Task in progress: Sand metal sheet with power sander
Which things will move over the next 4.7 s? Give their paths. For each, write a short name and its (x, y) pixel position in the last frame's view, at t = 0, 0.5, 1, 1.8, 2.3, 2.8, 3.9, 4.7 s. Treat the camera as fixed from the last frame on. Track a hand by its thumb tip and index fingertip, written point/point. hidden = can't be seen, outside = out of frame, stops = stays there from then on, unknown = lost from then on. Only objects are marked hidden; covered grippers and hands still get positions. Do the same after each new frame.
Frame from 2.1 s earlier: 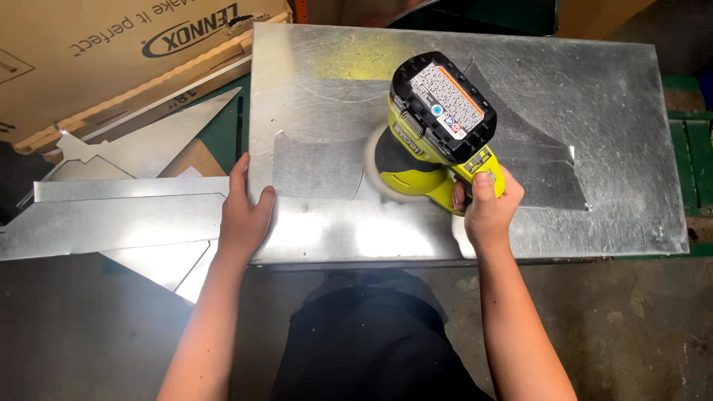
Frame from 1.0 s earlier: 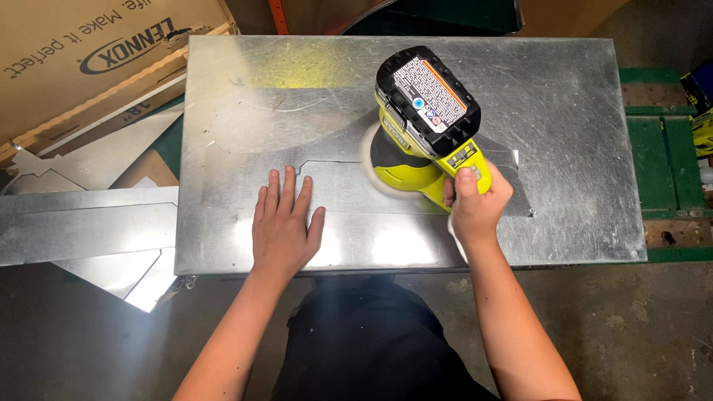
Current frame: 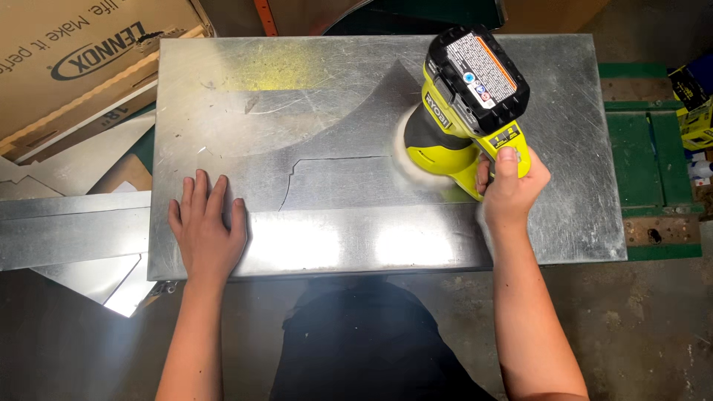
yellow-green Ryobi power sander: (463, 111) (433, 110) (418, 82) (471, 118) (491, 131) (509, 136) (421, 127) (345, 139)
left hand: (241, 201)/(225, 179) (241, 200)/(226, 178) (242, 200)/(225, 178) (242, 200)/(225, 178) (239, 203)/(225, 177) (239, 203)/(225, 177) (240, 201)/(223, 178) (212, 198)/(209, 178)
right hand: (505, 144)/(490, 164) (475, 144)/(465, 160) (456, 105)/(443, 123) (514, 154)/(494, 170) (538, 177)/(521, 185) (556, 183)/(535, 191) (460, 164)/(450, 178) (384, 171)/(384, 186)

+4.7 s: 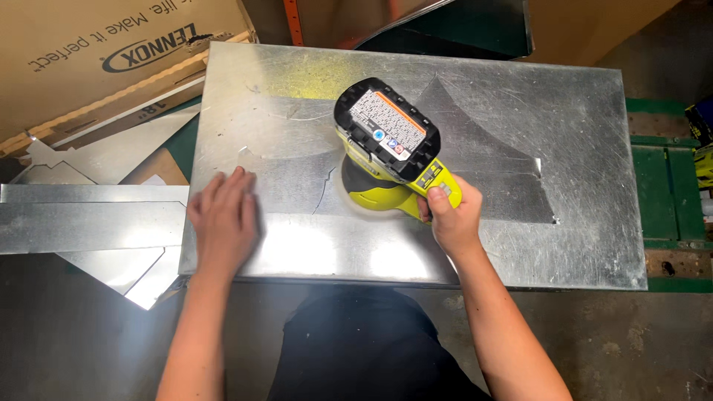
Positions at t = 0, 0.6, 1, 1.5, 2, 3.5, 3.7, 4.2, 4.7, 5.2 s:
yellow-green Ryobi power sander: (390, 150) (335, 156) (302, 151) (314, 152) (370, 151) (547, 163) (543, 153) (518, 127) (499, 99) (460, 95)
left hand: (251, 197)/(248, 177) (229, 203)/(218, 174) (231, 202)/(219, 174) (231, 203)/(219, 174) (237, 207)/(244, 175) (298, 204)/(293, 181) stops
right hand: (428, 184)/(423, 199) (377, 186)/(377, 199) (344, 179)/(348, 191) (357, 181)/(358, 193) (410, 183)/(406, 200) (594, 206)/(564, 212) (588, 194)/(559, 199) (562, 161)/(537, 173) (542, 130)/(516, 143) (502, 124)/(483, 138)

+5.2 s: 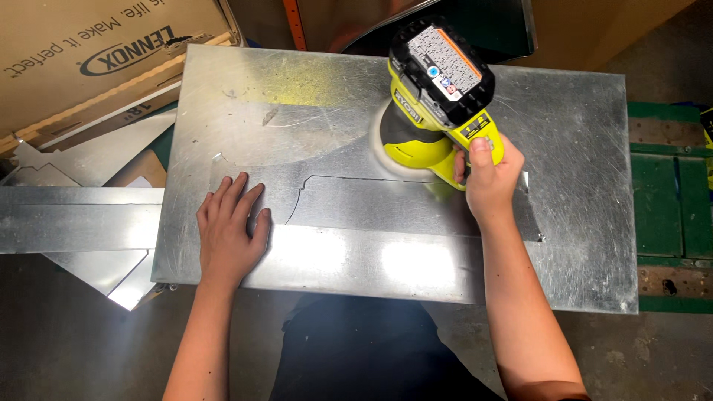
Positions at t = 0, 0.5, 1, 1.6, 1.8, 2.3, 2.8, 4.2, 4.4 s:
yellow-green Ryobi power sander: (435, 102) (405, 125) (420, 160) (491, 173) (519, 175) (523, 170) (464, 147) (307, 160) (295, 161)
left hand: (268, 211)/(262, 188) (266, 212)/(261, 189) (266, 212)/(262, 188) (267, 212)/(261, 188) (267, 212)/(261, 188) (266, 212)/(261, 189) (265, 212)/(260, 188) (197, 213)/(171, 177) (196, 214)/(170, 177)
right hand: (476, 135)/(459, 149) (447, 160)/(437, 171) (463, 198)/(452, 207) (540, 221)/(520, 230) (566, 225)/(543, 234) (569, 219)/(543, 225) (508, 187)/(487, 196) (343, 195)/(345, 202) (332, 198)/(335, 205)

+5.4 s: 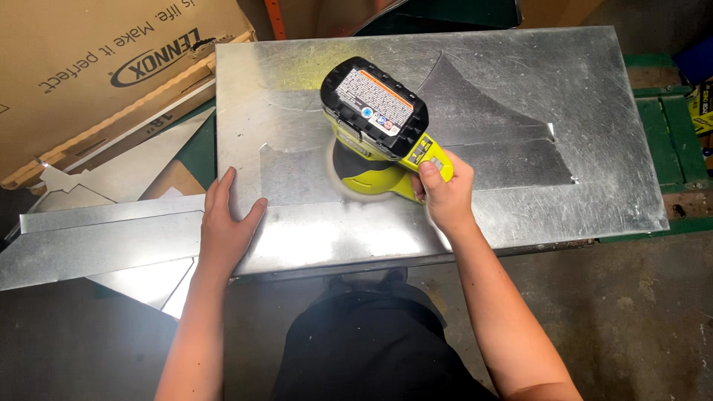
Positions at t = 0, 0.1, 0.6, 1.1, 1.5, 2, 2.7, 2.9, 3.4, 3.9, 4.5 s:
yellow-green Ryobi power sander: (377, 131) (387, 129) (426, 117) (449, 104) (468, 99) (500, 71) (500, 53) (499, 55) (490, 77) (497, 100) (509, 160)
left hand: (266, 202)/(232, 170) (266, 201)/(233, 170) (266, 203)/(242, 170) (358, 207)/(349, 179) stops
right hand: (421, 159)/(417, 171) (431, 158)/(426, 169) (470, 145)/(459, 158) (492, 135)/(478, 150) (513, 127)/(498, 141) (538, 101)/(517, 118) (510, 98)/(520, 94) (511, 102)/(527, 92) (507, 124)/(526, 109) (524, 146)/(549, 123) (555, 170)/(577, 155)

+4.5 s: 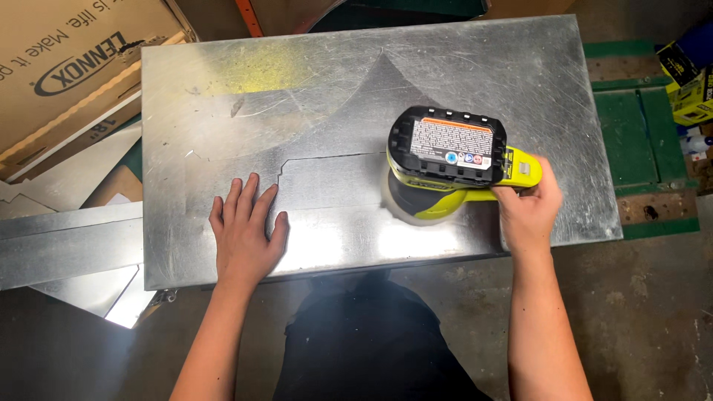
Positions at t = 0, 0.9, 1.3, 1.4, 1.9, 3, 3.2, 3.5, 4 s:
yellow-green Ryobi power sander: (446, 165) (465, 154) (449, 153) (443, 150) (408, 154) (369, 138) (353, 146) (356, 141) (420, 123)
right hand: (491, 177)/(515, 160) (499, 191)/(529, 173) (484, 190)/(515, 172) (475, 189)/(511, 166) (445, 182)/(483, 164) (412, 184)/(394, 189) (405, 184)/(388, 193) (411, 178)/(388, 192) (464, 176)/(439, 186)

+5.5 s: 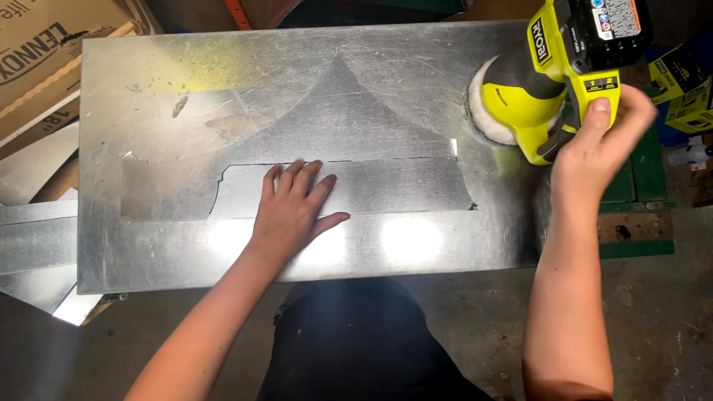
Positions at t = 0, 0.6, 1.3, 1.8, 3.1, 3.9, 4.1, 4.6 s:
yellow-green Ryobi power sander: (559, 69) (541, 84) (541, 84) (541, 84) (541, 84) (557, 69) (570, 66) (501, 46)
pointed cut metal sheet: (321, 154) (284, 168) (123, 59) (87, 86) (277, 170) stops
left hand: (349, 216)/(332, 180) (317, 207)/(330, 197) outside outside (249, 237)/(266, 249) (498, 150)/(483, 113) (556, 130)/(529, 93) (451, 59)/(450, 47)
right hand: (607, 108)/(614, 97) (412, 256)/(409, 261) (347, 269)/(350, 241) (373, 259)/(385, 243) (555, 129)/(626, 117) (529, 154)/(536, 126) (544, 188)/(554, 162) (520, 268)/(516, 256)

